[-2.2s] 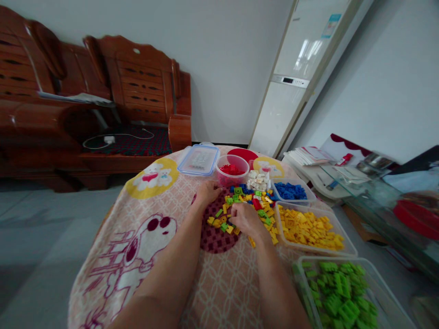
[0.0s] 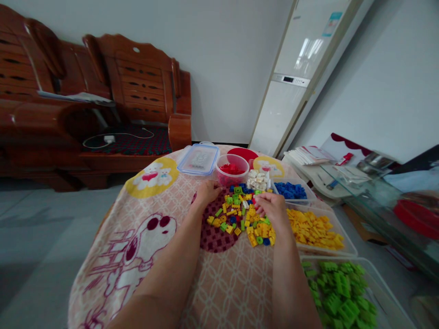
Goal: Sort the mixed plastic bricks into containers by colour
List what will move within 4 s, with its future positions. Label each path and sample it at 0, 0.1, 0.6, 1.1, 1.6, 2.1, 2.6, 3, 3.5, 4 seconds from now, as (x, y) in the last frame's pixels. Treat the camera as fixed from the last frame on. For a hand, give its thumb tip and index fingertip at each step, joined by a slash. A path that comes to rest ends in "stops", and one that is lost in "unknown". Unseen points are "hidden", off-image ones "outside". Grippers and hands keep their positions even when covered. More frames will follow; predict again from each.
red plastic brick: (257, 203) (257, 203) (257, 203) (257, 203) (257, 203) (256, 204) (249, 197) (224, 168) hidden hidden
left hand: (221, 188)/(222, 190) (221, 189)/(222, 190) (222, 188)/(221, 191) (221, 189)/(221, 191) (221, 189)/(222, 190) (225, 186)/(226, 189) (248, 197)/(247, 198) (226, 171)/(226, 167) (221, 173)/(224, 173) (209, 185)/(210, 186)
right hand: (256, 197)/(254, 199) (246, 205)/(244, 208) (230, 221)/(230, 220) (258, 191)/(258, 192) (272, 191)/(270, 188) (255, 208)/(256, 209) (247, 200)/(245, 198) (247, 198)/(243, 194) (238, 199)/(233, 195) (269, 241)/(262, 234)

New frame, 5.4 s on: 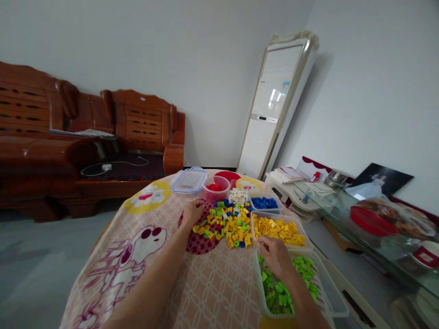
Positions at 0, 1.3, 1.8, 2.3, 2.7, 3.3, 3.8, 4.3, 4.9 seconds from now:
left hand: (203, 207)/(206, 206) (212, 217)/(213, 211) (216, 227)/(220, 220) (231, 226)/(235, 224) (238, 223)/(241, 219) (241, 223)/(246, 220) (246, 234)/(248, 231) (253, 232)/(255, 226) (241, 231)/(242, 230)
right hand: (259, 243)/(255, 249) (275, 243)/(271, 247) (275, 242)/(271, 246) (275, 242)/(270, 246) (275, 243)/(270, 246) (275, 242)/(271, 246) (275, 242)/(271, 246) (274, 243)/(271, 246) (281, 237)/(277, 237)

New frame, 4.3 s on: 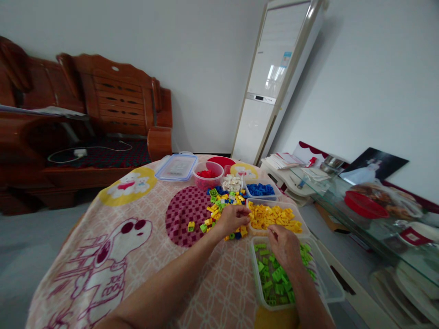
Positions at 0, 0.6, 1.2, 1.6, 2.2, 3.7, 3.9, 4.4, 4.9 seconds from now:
left hand: (248, 221)/(251, 215) (236, 221)/(237, 219) (236, 231)/(240, 224) (244, 218)/(245, 211) (233, 204)/(237, 199) (237, 209)/(241, 207) (232, 212)/(236, 212) (233, 216)/(235, 216) (248, 219)/(253, 217)
right hand: (271, 231)/(267, 234) (278, 225)/(274, 225) (275, 229)/(271, 233) stops

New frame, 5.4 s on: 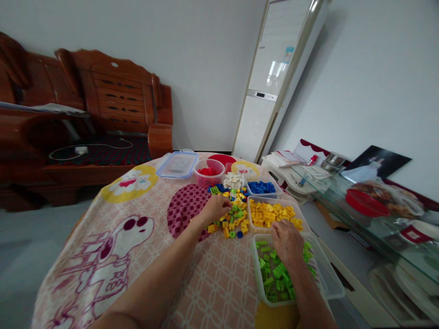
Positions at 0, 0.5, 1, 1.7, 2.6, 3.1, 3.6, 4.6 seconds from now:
left hand: (227, 209)/(231, 210) (221, 218)/(222, 218) (221, 218)/(222, 219) (235, 210)/(234, 209) (216, 196)/(218, 196) (218, 208)/(217, 208) (220, 203)/(220, 206) (231, 206)/(235, 204)

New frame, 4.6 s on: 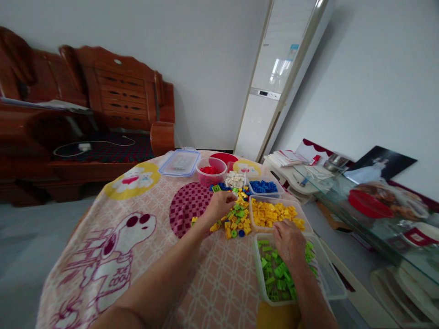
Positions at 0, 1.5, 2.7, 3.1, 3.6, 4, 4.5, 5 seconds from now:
left hand: (233, 204)/(237, 203) (250, 219)/(256, 216) (248, 216)/(255, 217) (248, 217)/(255, 216) (248, 216)/(255, 216) (247, 217)/(254, 217) (246, 216)/(256, 216) (217, 197)/(220, 198)
right hand: (277, 227)/(274, 231) (277, 226)/(274, 231) (261, 222)/(261, 224) (276, 220)/(275, 221) (257, 222)/(256, 232) (263, 217)/(261, 219) (275, 215)/(272, 215) (280, 223)/(274, 223)

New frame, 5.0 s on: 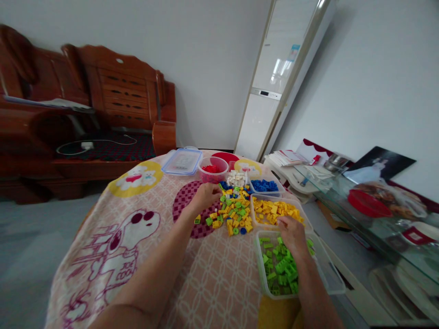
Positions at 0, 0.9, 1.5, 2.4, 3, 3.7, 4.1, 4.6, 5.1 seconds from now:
small yellow brick: hidden hidden hidden hidden (229, 192) (255, 199) hidden hidden hidden
left hand: (219, 195)/(221, 196) (235, 203)/(236, 204) (251, 215)/(255, 213) (218, 217)/(219, 214) (224, 201)/(228, 196) (253, 214)/(258, 206) (225, 197)/(227, 195) (225, 206)/(225, 205) (239, 206)/(244, 204)

